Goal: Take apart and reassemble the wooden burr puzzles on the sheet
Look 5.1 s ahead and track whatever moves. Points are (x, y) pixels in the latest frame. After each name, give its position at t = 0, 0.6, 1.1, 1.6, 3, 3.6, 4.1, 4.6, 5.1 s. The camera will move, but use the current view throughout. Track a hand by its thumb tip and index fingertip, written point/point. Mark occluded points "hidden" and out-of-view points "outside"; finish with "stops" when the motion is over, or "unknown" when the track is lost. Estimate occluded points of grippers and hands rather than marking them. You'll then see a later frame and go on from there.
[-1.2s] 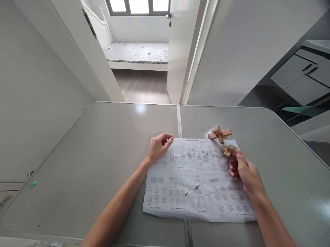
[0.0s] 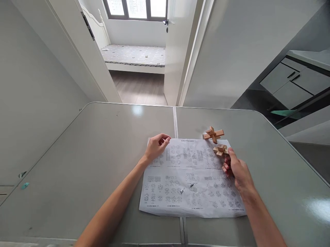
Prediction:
right hand: (227, 147)/(227, 162) (217, 162)/(222, 180) (197, 153)/(204, 169) (191, 143)/(197, 158) (189, 145)/(196, 158) stops

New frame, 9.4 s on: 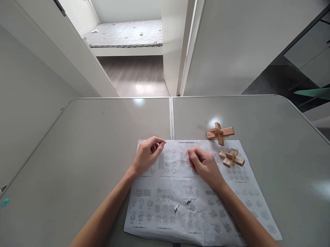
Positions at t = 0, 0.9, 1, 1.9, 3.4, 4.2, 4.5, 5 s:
flat-slat wooden cross puzzle: (220, 133) (220, 132) (220, 132) (220, 130) (176, 157) stops
left hand: (164, 144)/(165, 146) (164, 143)/(165, 146) (164, 143)/(165, 146) (164, 143)/(165, 146) (180, 174)/(179, 141) stops
right hand: (188, 150)/(194, 164) (199, 148)/(214, 131) (199, 148)/(215, 131) (203, 144)/(213, 138) (187, 163)/(183, 170) (184, 159)/(182, 153) (185, 159)/(183, 154) (188, 156)/(186, 153)

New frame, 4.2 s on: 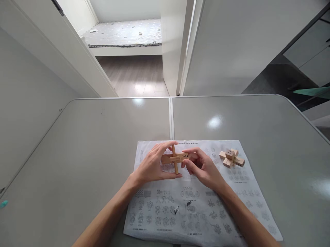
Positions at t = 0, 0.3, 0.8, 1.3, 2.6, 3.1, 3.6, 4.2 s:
flat-slat wooden cross puzzle: (175, 158) (175, 159) (176, 157) (176, 157) (182, 146) (182, 147) (181, 148) (177, 155)
notched wooden puzzle slat: hidden hidden hidden hidden (163, 160) (153, 149) (158, 150) hidden
left hand: (181, 175)/(179, 145) (181, 176)/(179, 145) (179, 174)/(178, 144) (179, 174)/(180, 146) (166, 144)/(168, 147) (162, 141)/(164, 141) (164, 147)/(167, 143) (181, 168)/(174, 139)
right hand: (184, 160)/(182, 154) (185, 160)/(183, 155) (188, 157)/(186, 154) (188, 157)/(187, 154) (193, 148)/(193, 146) (193, 149)/(192, 146) (192, 149)/(192, 147) (188, 156)/(186, 153)

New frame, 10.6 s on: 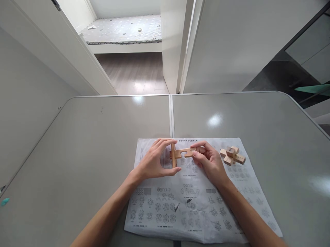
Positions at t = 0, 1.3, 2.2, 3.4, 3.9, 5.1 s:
flat-slat wooden cross puzzle: (178, 154) (178, 154) (177, 154) (179, 152) (179, 160) (173, 162)
left hand: (180, 169)/(179, 143) (179, 169)/(179, 144) (178, 170)/(178, 143) (179, 168)/(172, 136) (166, 153)/(174, 146) (167, 159)/(173, 148)
right hand: (193, 150)/(191, 149) (193, 150)/(191, 150) (193, 151)/(191, 150) (194, 150)/(189, 148) (194, 156)/(186, 152) (187, 161)/(181, 155)

